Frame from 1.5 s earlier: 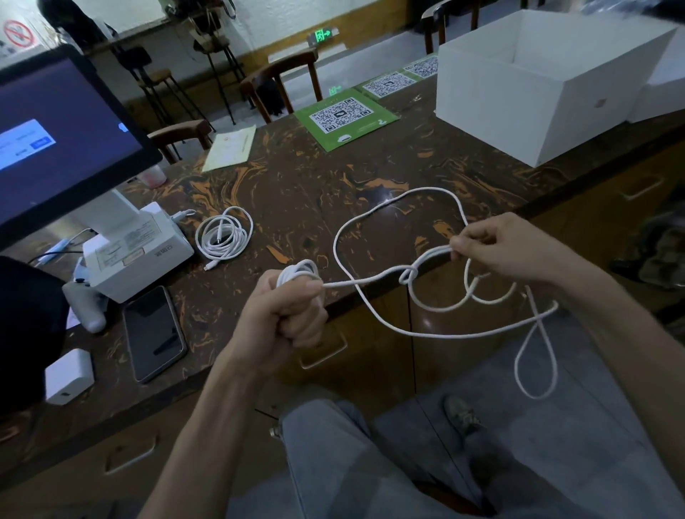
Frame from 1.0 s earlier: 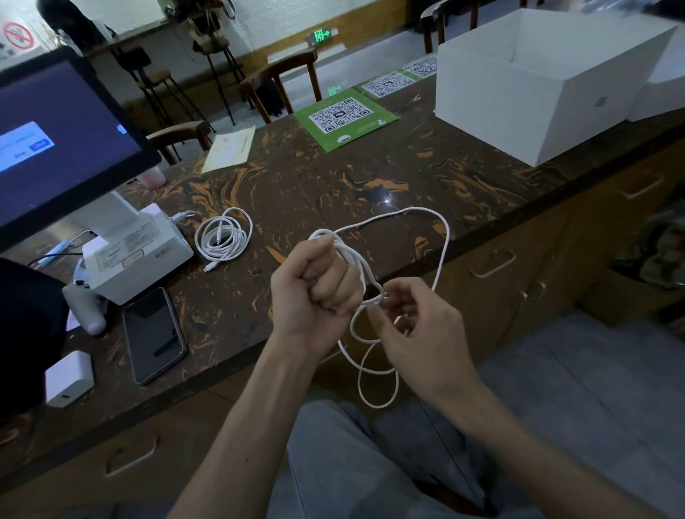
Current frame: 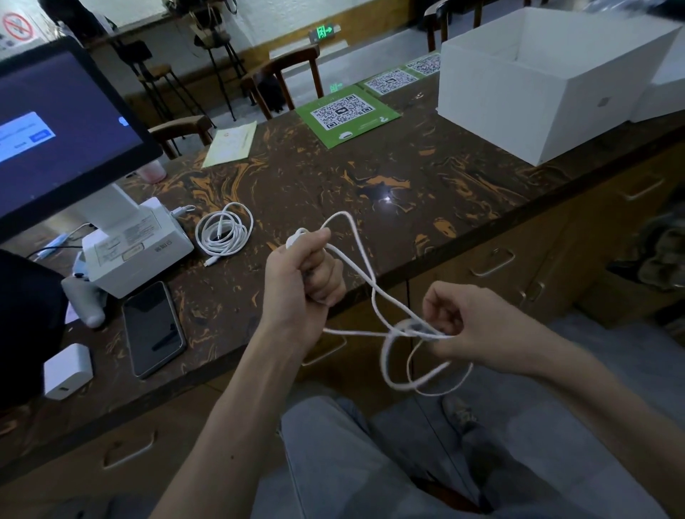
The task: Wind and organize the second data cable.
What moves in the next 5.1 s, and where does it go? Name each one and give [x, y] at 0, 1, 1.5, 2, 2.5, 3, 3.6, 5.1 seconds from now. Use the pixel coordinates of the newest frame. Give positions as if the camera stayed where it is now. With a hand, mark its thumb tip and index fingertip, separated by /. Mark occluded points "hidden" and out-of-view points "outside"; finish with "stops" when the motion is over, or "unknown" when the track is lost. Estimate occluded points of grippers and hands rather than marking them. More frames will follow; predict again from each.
white data cable: [375, 297] [347, 204] [338, 237] [421, 323] [358, 242] [347, 297] [425, 344] [390, 358]
left hand: [331, 233]/[302, 272] [279, 125]/[284, 171] [376, 245]/[372, 214] [448, 332]/[432, 377] [347, 225]/[365, 247] [392, 313]/[366, 344] [450, 351]/[438, 383] [419, 355]/[382, 396]
right hand: [420, 348]/[424, 325] [402, 283]/[410, 324] [380, 368]/[428, 393] [431, 239]/[482, 282] [386, 314]/[404, 370] [413, 313]/[449, 345] [398, 264]/[437, 300] [427, 241]/[458, 285]

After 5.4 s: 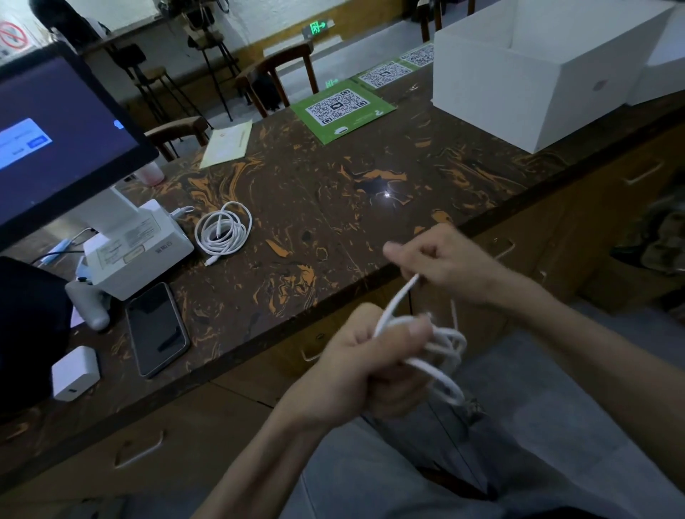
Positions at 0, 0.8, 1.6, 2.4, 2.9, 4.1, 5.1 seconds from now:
white data cable: [428, 348] [347, 284] [318, 213] [413, 297] [348, 269] [354, 274] [378, 303]
left hand: [440, 328]/[388, 378] [387, 280]/[352, 325] [298, 180]/[328, 222] [360, 239]/[389, 320] [388, 277]/[386, 302] [385, 271]/[404, 289] [361, 264]/[347, 316]
right hand: [383, 244]/[416, 287] [404, 270]/[436, 305] [392, 284]/[415, 334] [384, 280]/[402, 313] [384, 315]/[400, 355] [379, 326]/[405, 353] [374, 360]/[378, 379]

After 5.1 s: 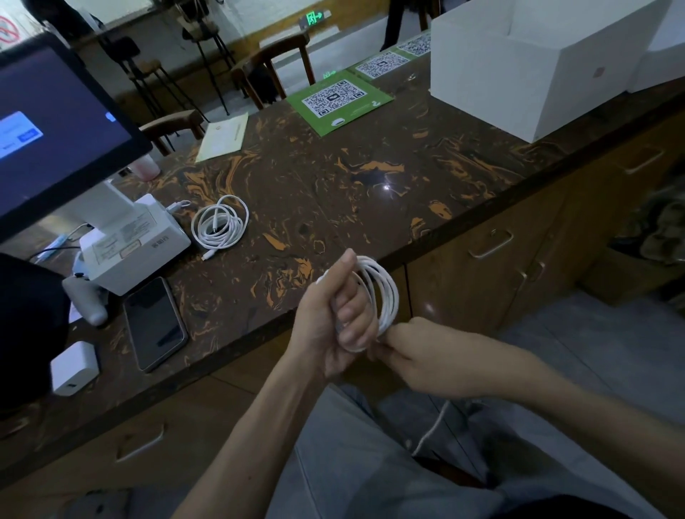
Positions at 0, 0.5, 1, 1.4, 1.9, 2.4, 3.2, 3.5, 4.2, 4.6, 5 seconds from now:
white data cable: [375, 294] [414, 351] [364, 261] [385, 320] [415, 352] [409, 335] [370, 282] [358, 281] [369, 293] [387, 308] [378, 305]
left hand: [357, 255]/[344, 307] [383, 264]/[375, 356] [318, 219]/[336, 293] [363, 259]/[365, 334] [375, 264]/[377, 352] [370, 266]/[401, 322] [341, 262]/[371, 260] [327, 276]/[365, 268] [361, 290]/[387, 293] [381, 278]/[408, 278] [362, 280]/[367, 284]
right hand: [371, 351]/[376, 370] [358, 257]/[400, 298] [363, 328]/[372, 368] [371, 277]/[429, 306] [354, 293]/[385, 336] [390, 275]/[419, 309] [386, 282]/[370, 270] [394, 283]/[382, 276] [384, 275]/[385, 275] [402, 269]/[394, 262] [387, 288]/[371, 274]

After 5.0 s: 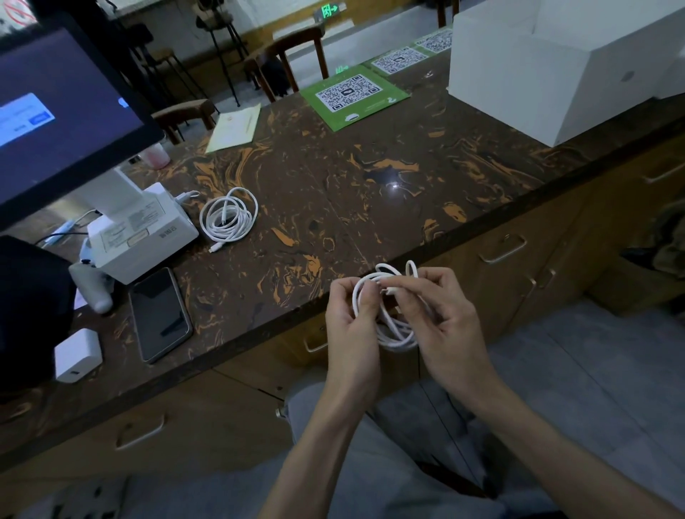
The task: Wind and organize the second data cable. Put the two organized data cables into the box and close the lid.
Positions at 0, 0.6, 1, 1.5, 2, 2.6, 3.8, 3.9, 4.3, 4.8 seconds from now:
white data cable: [390, 308] [388, 317] [395, 319] [403, 319] [404, 323] [390, 309] outside outside outside [428, 102]
white cardboard box: [565, 60] [565, 60] [565, 60] [565, 60] [565, 60] [565, 60] [565, 60] [565, 60] [561, 72] [455, 93]
left hand: [374, 281]/[379, 286] [361, 284]/[372, 291] [369, 286]/[379, 293] [367, 284]/[402, 286] [375, 291]/[391, 280] [364, 281]/[371, 280] unknown
right hand: [400, 292]/[384, 276] [392, 300]/[389, 283] [393, 299]/[393, 287] [395, 298]/[409, 289] [402, 296]/[392, 284] [391, 271]/[388, 270] outside/[536, 9] outside outside [422, 96]/[431, 99]

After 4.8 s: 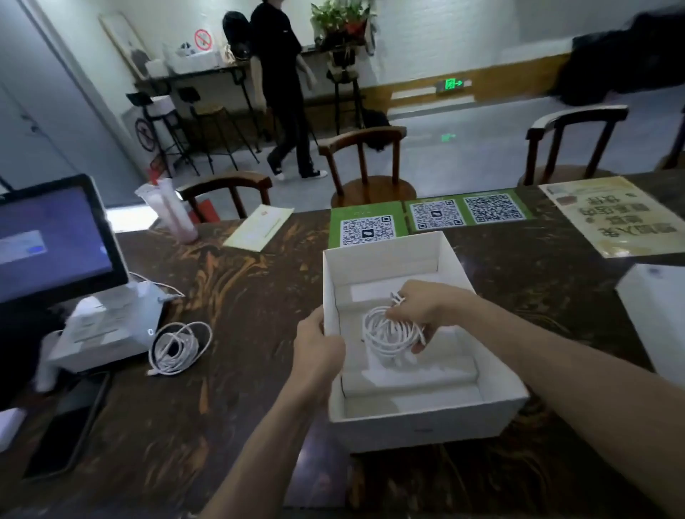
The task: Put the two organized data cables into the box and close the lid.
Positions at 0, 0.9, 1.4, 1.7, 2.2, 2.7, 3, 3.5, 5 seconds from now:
white data cable: [391, 330] [355, 328] stops
white data cable: [178, 348] [185, 341] [217, 353] [234, 357] [300, 257] [400, 325] [403, 323] stops
white cardboard box: [415, 342] [379, 336] stops
white box lid: [659, 316] [659, 316] [659, 316] [659, 316] [659, 316] [659, 316] [659, 316] outside [443, 229]
left hand: [335, 345]/[356, 318] [169, 330]/[146, 345] [198, 337]/[202, 348] [220, 341]/[221, 354] [298, 243]/[303, 245] [363, 286]/[374, 272] [372, 285]/[388, 285] [650, 354]/[654, 345] [375, 201]/[381, 213]
right hand: [392, 316]/[401, 323] [252, 275]/[271, 277] [195, 350]/[235, 328] [246, 346]/[256, 343] [314, 237]/[323, 261] [417, 304]/[414, 303] [416, 310]/[419, 298] outside [492, 189]/[499, 221]

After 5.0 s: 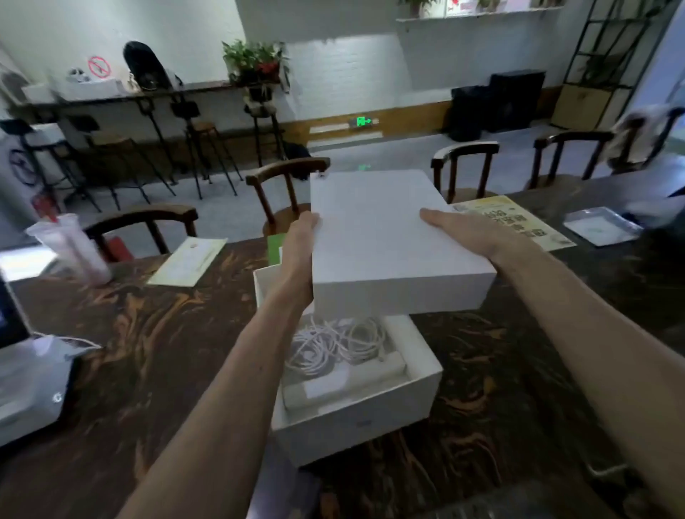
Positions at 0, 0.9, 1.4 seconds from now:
white box lid: [394, 238] [321, 317] [322, 325]
left hand: [320, 222]/[328, 233] [267, 304]/[280, 287] [269, 313]/[282, 295]
right hand: [420, 206]/[428, 233] [369, 271]/[375, 291] [368, 281]/[375, 295]

